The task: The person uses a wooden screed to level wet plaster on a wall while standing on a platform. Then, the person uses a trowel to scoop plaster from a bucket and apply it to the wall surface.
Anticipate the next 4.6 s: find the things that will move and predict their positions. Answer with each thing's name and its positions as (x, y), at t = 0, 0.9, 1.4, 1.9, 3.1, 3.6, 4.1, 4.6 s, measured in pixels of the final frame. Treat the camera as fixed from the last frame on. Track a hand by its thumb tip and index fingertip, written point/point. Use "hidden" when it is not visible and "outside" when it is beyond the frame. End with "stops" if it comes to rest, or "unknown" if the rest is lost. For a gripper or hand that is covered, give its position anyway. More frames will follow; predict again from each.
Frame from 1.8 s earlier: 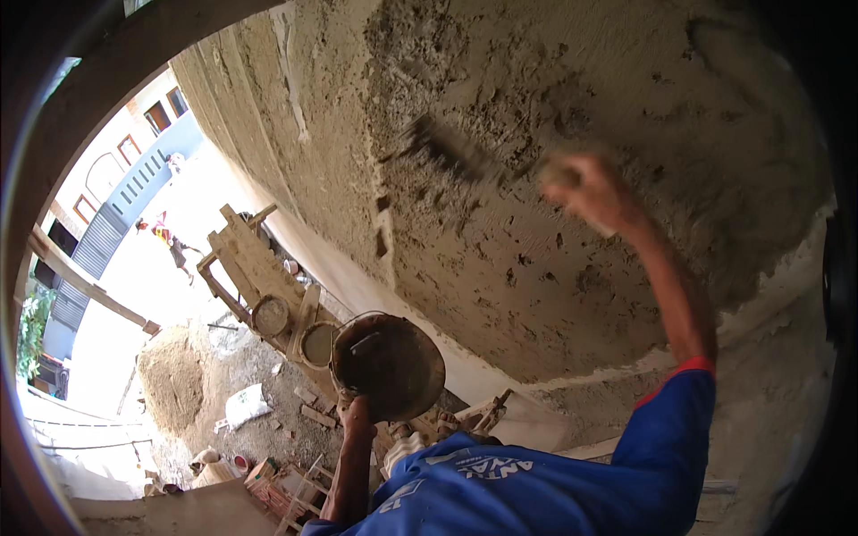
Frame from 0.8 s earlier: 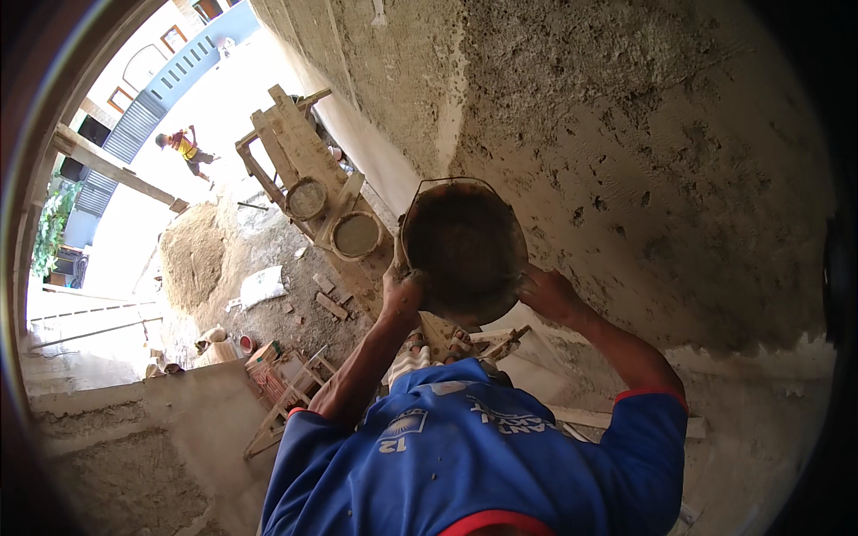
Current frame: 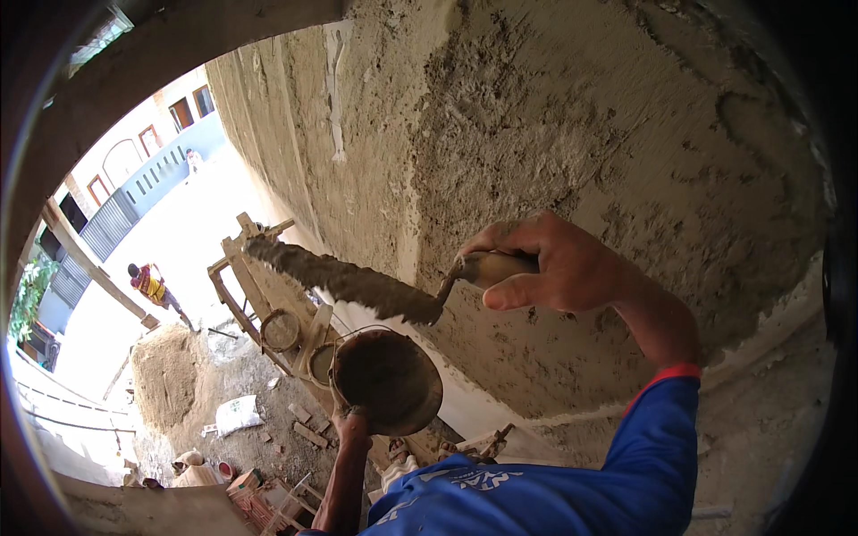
black plaster bucket with wire handle: (386, 382) (417, 364) (404, 366) (372, 379) (408, 358) (391, 361) (362, 375) (384, 373)
steel trowel with wooden handle: (402, 295) (445, 368) (425, 360) (361, 160) (436, 374) (420, 301) (393, 51) (521, 198)
left hand: (362, 404)/(350, 393) (390, 383)/(388, 375) (377, 390)/(369, 374) (350, 402)/(340, 389) (381, 377)/(375, 359) (367, 383)/(357, 363) (341, 390)/(332, 376) (358, 389)/(353, 373)
right hand: (491, 305)/(471, 262) (475, 378)/(468, 364) (468, 375)/(465, 354) (462, 191)/(446, 154) (463, 385)/(456, 371) (467, 327)/(469, 301) (477, 65)/(465, 56) (557, 233)/(553, 205)

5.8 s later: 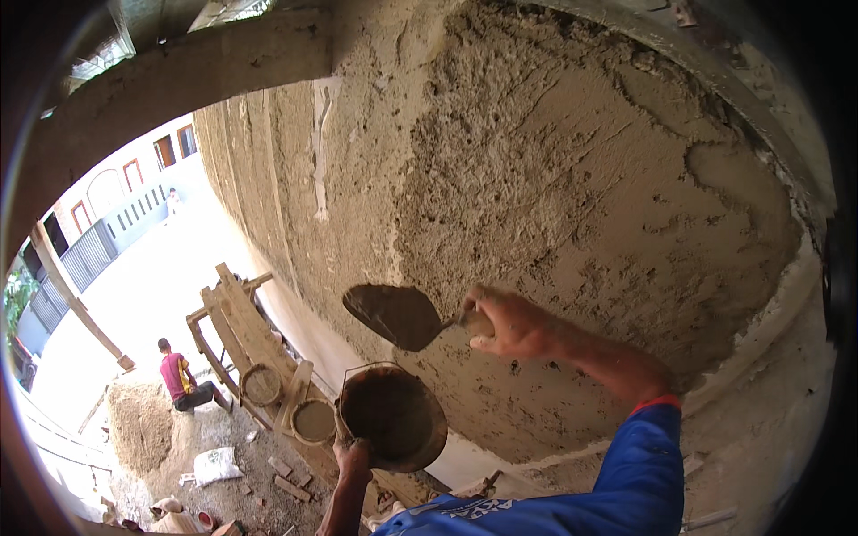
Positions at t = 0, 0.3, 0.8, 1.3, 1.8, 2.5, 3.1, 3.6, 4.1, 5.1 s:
black plaster bucket with wire handle: (391, 418) (379, 421) (385, 434) (418, 414) (427, 424) (409, 456) (450, 441) (451, 436) (429, 448) (468, 442)
steel trowel with wooden handle: (416, 320) (378, 160) (596, 180) (448, 409) (443, 425) (448, 434) (484, 419) (469, 447) (466, 420) (493, 432)
left hand: (367, 442)/(357, 422) (358, 443)/(342, 421) (361, 452)/(354, 439) (390, 431)/(387, 421) (401, 444)/(398, 430) (392, 479)/(382, 466) (427, 465)/(418, 450) (429, 458)/(422, 443) (407, 466)/(395, 450) (440, 465)/(436, 452)
right hand: (473, 343)/(472, 311) (490, 195)/(467, 158) (616, 214)/(617, 196) (491, 409)/(475, 398) (478, 447)/(475, 427) (503, 424)/(498, 419) (520, 429)/(512, 417) (505, 460)/(500, 444) (526, 433)/(525, 409) (523, 445)/(514, 433)

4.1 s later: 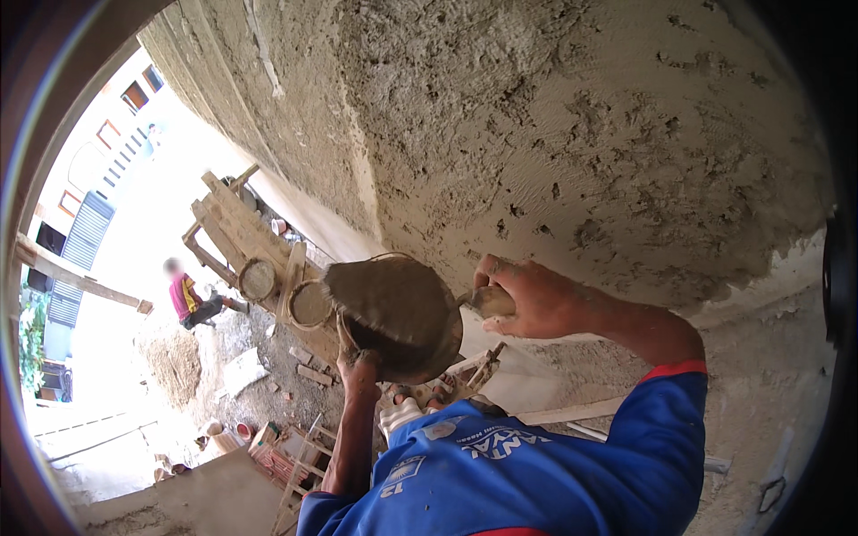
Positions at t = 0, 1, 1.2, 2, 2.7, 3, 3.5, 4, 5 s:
black plaster bucket with wire handle: (399, 328) (442, 321) (446, 322) (439, 323) (406, 326) (395, 349) (446, 329) (461, 328) (419, 330)
steel trowel with wooden handle: (413, 301) (473, 309) (470, 338) (454, 337) (439, 355) (592, 203) (497, 308) (477, 346) (739, 143)
left hand: (375, 351)/(363, 333) (411, 349)/(407, 334) (417, 346)/(413, 333) (406, 347)/(406, 325) (380, 361)/(374, 351) (376, 378)/(363, 365) (417, 354)/(411, 333) (426, 349)/(428, 332) (393, 359)/(387, 339)
right hand: (492, 322)/(492, 288) (507, 327)/(497, 311) (511, 344)/(497, 329) (487, 364)/(489, 340) (505, 367)/(504, 339) (609, 246)/(609, 241) (538, 332)/(530, 311) (509, 370)/(510, 347) (740, 205)/(740, 189)

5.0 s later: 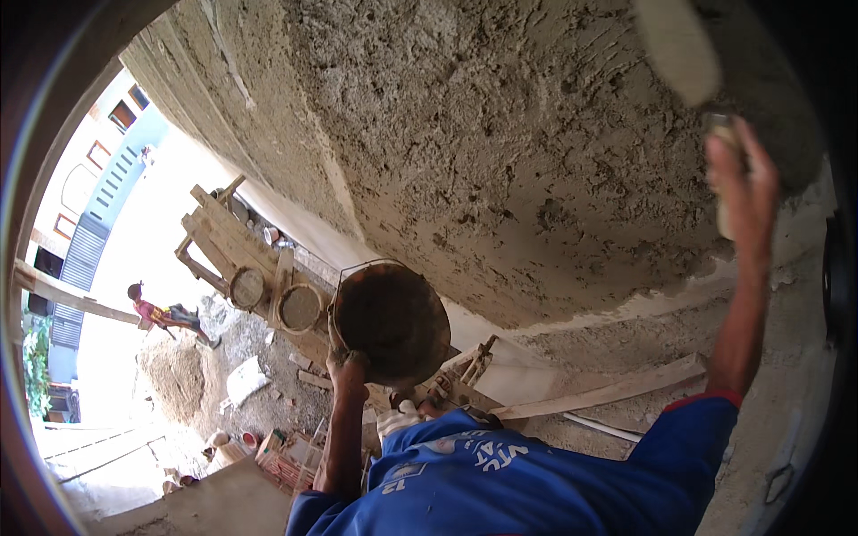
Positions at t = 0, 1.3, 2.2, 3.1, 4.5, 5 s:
black plaster bucket with wire handle: (390, 324) (451, 323) (396, 332) (471, 332) (440, 337) (486, 329)
steel trowel with wooden handle: (694, 87) (471, 330) (646, 177) (490, 360) (667, 206) (525, 325)
left hand: (366, 354)/(360, 335) (412, 341)/(414, 326) (367, 360)/(361, 347) (422, 348)/(425, 343) (408, 360)/(403, 345) (447, 339)/(447, 334)
right hand: (705, 156)/(706, 141) (501, 359)/(506, 338) (656, 227)/(661, 203) (505, 379)/(506, 374) (677, 263)/(686, 237) (559, 351)/(554, 341)

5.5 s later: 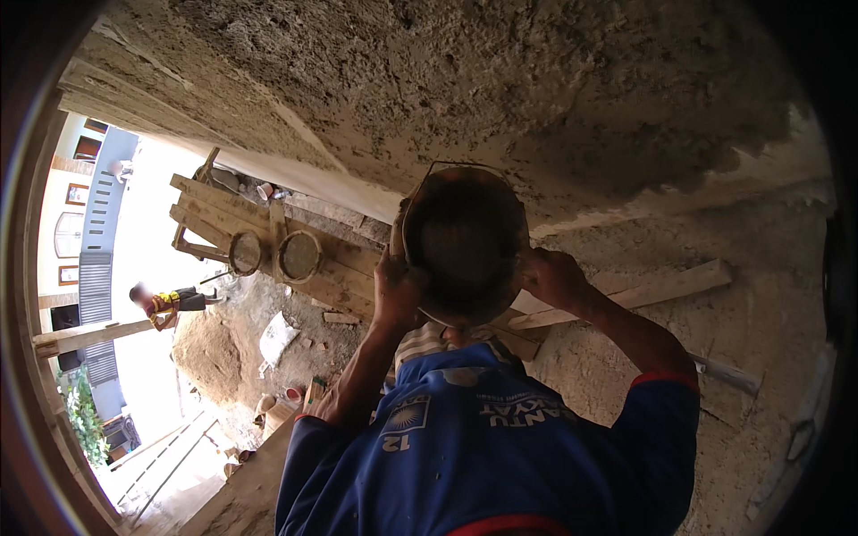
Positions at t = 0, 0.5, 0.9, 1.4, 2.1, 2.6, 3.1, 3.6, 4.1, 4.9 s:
black plaster bucket with wire handle: (463, 247) (441, 241) (408, 252) (446, 245) (453, 244) (458, 239) (463, 239) (447, 243) (483, 253) (515, 260)
steel trowel with wooden handle: (476, 249) (478, 208) (503, 196) (561, 211) (516, 222) (460, 265) (498, 237) (566, 317) (705, 230) (512, 264)
left hand: (424, 269)/(422, 249) (401, 275)/(396, 258) (376, 291)/(364, 272) (404, 277)/(402, 266) (408, 263)/(405, 254) (411, 266)/(406, 252) (415, 266)/(411, 251) (408, 270)/(404, 259) (440, 269)/(433, 252) (472, 265)/(469, 241)
right hand: (520, 281)/(517, 254) (545, 242)/(544, 206) (633, 196)/(609, 136) (610, 256)/(603, 216) (554, 254)/(543, 230) (483, 283)/(483, 265) (540, 271)/(544, 246) (646, 335)/(645, 298) (734, 286)/(739, 255) (551, 305)/(556, 278)

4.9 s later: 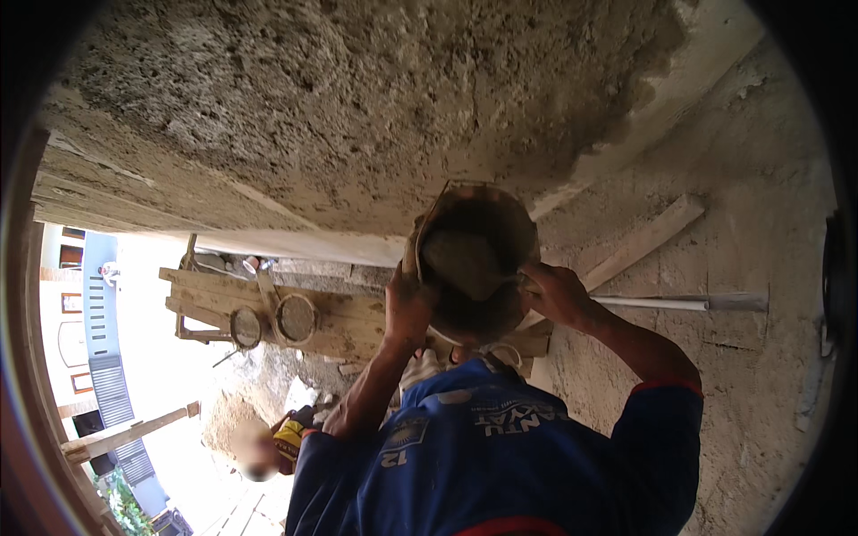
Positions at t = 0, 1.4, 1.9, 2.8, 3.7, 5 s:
black plaster bucket with wire handle: (475, 265) (382, 280) (374, 256) (351, 257) (355, 280) (382, 260)
steel trowel with wooden handle: (476, 269) hidden (413, 203) (360, 237) hidden (404, 249)
left hand: (434, 283)/(427, 261) (364, 322)/(350, 306) (342, 293)/(333, 274) (323, 299)/(311, 278) (333, 317)/(321, 306) (343, 295)/(335, 273)

